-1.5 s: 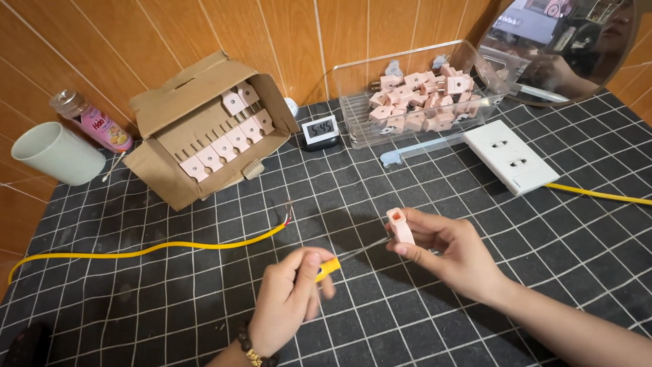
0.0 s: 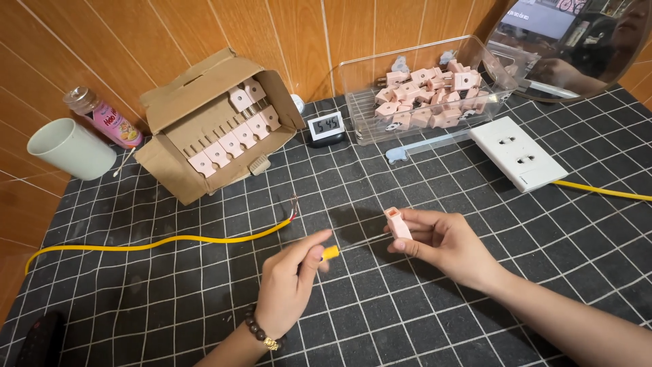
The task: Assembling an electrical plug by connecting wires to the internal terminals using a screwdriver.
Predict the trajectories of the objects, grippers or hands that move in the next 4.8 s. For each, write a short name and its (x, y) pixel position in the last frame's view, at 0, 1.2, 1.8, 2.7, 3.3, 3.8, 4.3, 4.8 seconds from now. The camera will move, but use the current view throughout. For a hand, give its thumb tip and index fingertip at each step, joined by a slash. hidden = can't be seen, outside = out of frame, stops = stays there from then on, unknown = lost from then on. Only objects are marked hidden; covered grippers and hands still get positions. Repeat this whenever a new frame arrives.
left hand: (318, 252)/(329, 232) (319, 251)/(333, 243) (340, 263)/(339, 238) (331, 257)/(342, 249) (329, 254)/(330, 244) (329, 260)/(335, 252) (332, 268)/(344, 255) (329, 257)/(333, 239)
right hand: (398, 249)/(386, 211) (397, 248)/(386, 213) (399, 244)/(391, 210) (396, 245)/(392, 211) (407, 228)/(387, 203) (402, 236)/(383, 219) (402, 244)/(397, 210) (400, 250)/(397, 220)

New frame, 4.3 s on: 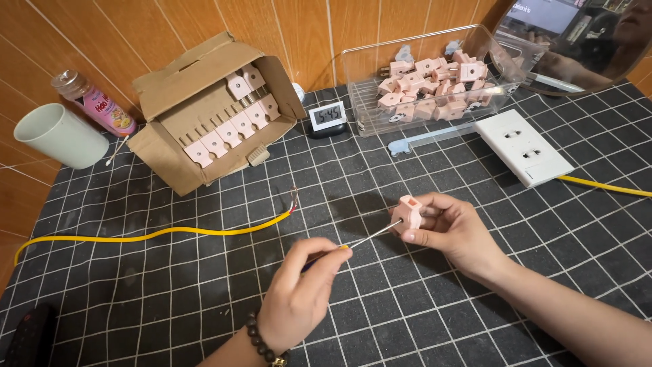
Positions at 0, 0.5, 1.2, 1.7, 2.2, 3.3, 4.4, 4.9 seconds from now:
pink plug casing half: (411, 215) (408, 218) (408, 217) (406, 218) (411, 212) (408, 217) (423, 184) (420, 190)
pink plug casing half: (403, 219) (401, 221) (401, 220) (399, 220) (404, 214) (401, 219) (446, 236) (446, 228)
left hand: (335, 262)/(348, 249) (331, 251)/(336, 232) (340, 258)/(339, 236) (333, 250)/(341, 229) (334, 248)/(346, 232) (333, 245)/(337, 234) (338, 251)/(340, 239) (340, 255)/(342, 243)
right hand: (406, 238)/(401, 203) (403, 244)/(401, 213) (400, 243)/(402, 214) (399, 242)/(399, 213) (403, 237)/(406, 210) (398, 239)/(404, 216) (418, 202)/(418, 184) (440, 222)/(443, 208)

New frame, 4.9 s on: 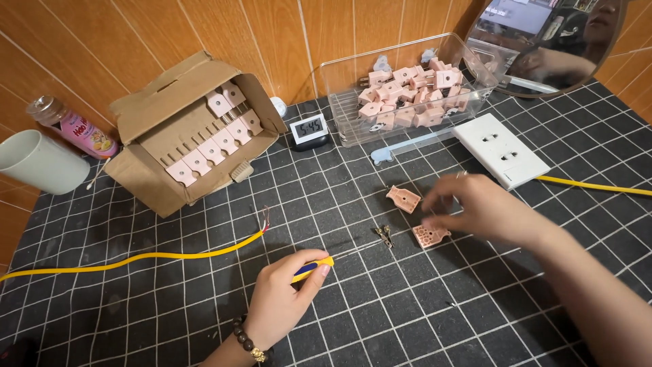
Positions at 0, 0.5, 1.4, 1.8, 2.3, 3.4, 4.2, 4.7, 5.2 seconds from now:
pink plug casing half: (403, 199) (403, 199) (419, 191) (425, 193) stops
pink plug casing half: (430, 236) (426, 210) (427, 190) stops
metal plug pin: (387, 233) (387, 233) (387, 233) (389, 239) (390, 215) (394, 231) stops
right hand: (424, 230)/(426, 216) (433, 227)/(429, 210) (416, 206)/(416, 189) (396, 240)/(391, 234) (398, 233)/(382, 212) (398, 236)/(389, 232) stops

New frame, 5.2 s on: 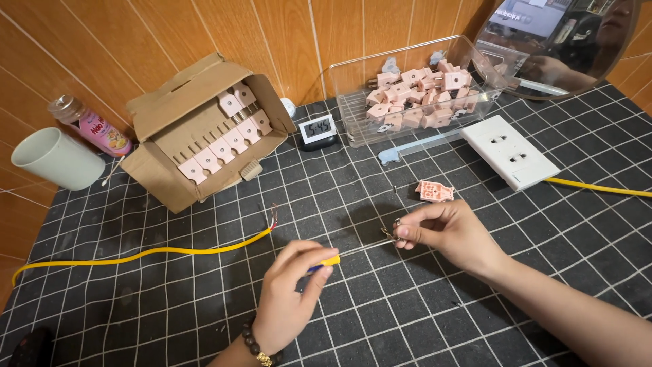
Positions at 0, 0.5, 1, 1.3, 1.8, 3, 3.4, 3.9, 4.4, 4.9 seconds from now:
left hand: (328, 267)/(336, 251) (319, 260)/(334, 257) (333, 270)/(334, 254) (317, 259)/(332, 258) (317, 256)/(328, 251) (313, 255)/(324, 251) (321, 260)/(323, 248) (328, 265)/(333, 254) (328, 265)/(333, 255) (328, 269)/(336, 259)

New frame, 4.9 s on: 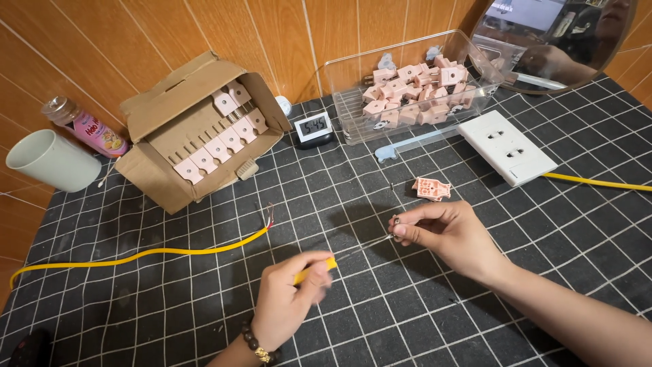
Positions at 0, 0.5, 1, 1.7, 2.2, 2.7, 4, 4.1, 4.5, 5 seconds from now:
yellow and blue screwdriver: (329, 263) (328, 260) (329, 261) (326, 262) (329, 269) (331, 267) (350, 297) stops
metal plug pin: (394, 227) (393, 226) (397, 226) (395, 235) (396, 231) (396, 230) (394, 229) (394, 227) (392, 242) (386, 264)
yellow electrical cable: (141, 253) (141, 253) (141, 253) (141, 253) (141, 253) (141, 253) (138, 258) (138, 259) (187, 282) (195, 278)
left hand: (325, 269)/(333, 258) (325, 267)/(331, 251) (325, 268)/(328, 252) (325, 268)/(328, 253) (329, 270)/(331, 258) (317, 268)/(327, 256) (238, 250)/(246, 233) (247, 246)/(253, 237) (347, 276)/(351, 267) (353, 290)/(358, 279)
right hand: (398, 233)/(392, 226) (396, 232)/(389, 224) (399, 234)/(393, 226) (397, 235)/(389, 231) (399, 235)/(390, 229) (398, 236)/(392, 227) (399, 226)/(390, 223) (399, 231)/(392, 226) (395, 245)/(385, 240) (389, 263)/(381, 259)

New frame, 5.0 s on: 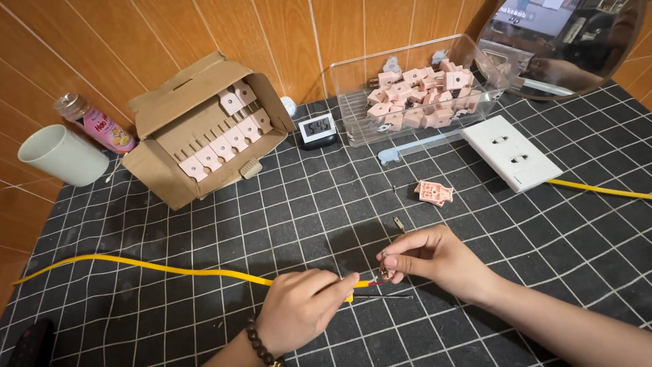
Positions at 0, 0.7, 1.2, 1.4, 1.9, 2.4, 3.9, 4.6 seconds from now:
yellow and blue screwdriver: (350, 297) (350, 297) (345, 292) (331, 280) (322, 271) (318, 273) (339, 277) (341, 296)
metal plug pin: (384, 265) (387, 263) (405, 218) (398, 230) (394, 239) (393, 242) (393, 250) (385, 233)
yellow electrical cable: (194, 272) (198, 276) (215, 269) (214, 274) (211, 279) stops
left hand: (350, 290)/(356, 279) (352, 296)/(357, 287) (352, 296)/(340, 287) (333, 291)/(333, 270) (318, 270)/(322, 261) (309, 265)/(321, 269) (338, 292)/(334, 276) (333, 287)/(340, 278)
right hand: (388, 264)/(379, 260) (390, 264)/(380, 260) (407, 220)/(400, 218) (400, 231)/(392, 233) (393, 242)/(388, 239) (393, 246)/(388, 243) (391, 247)/(387, 247) (404, 234)/(394, 223)

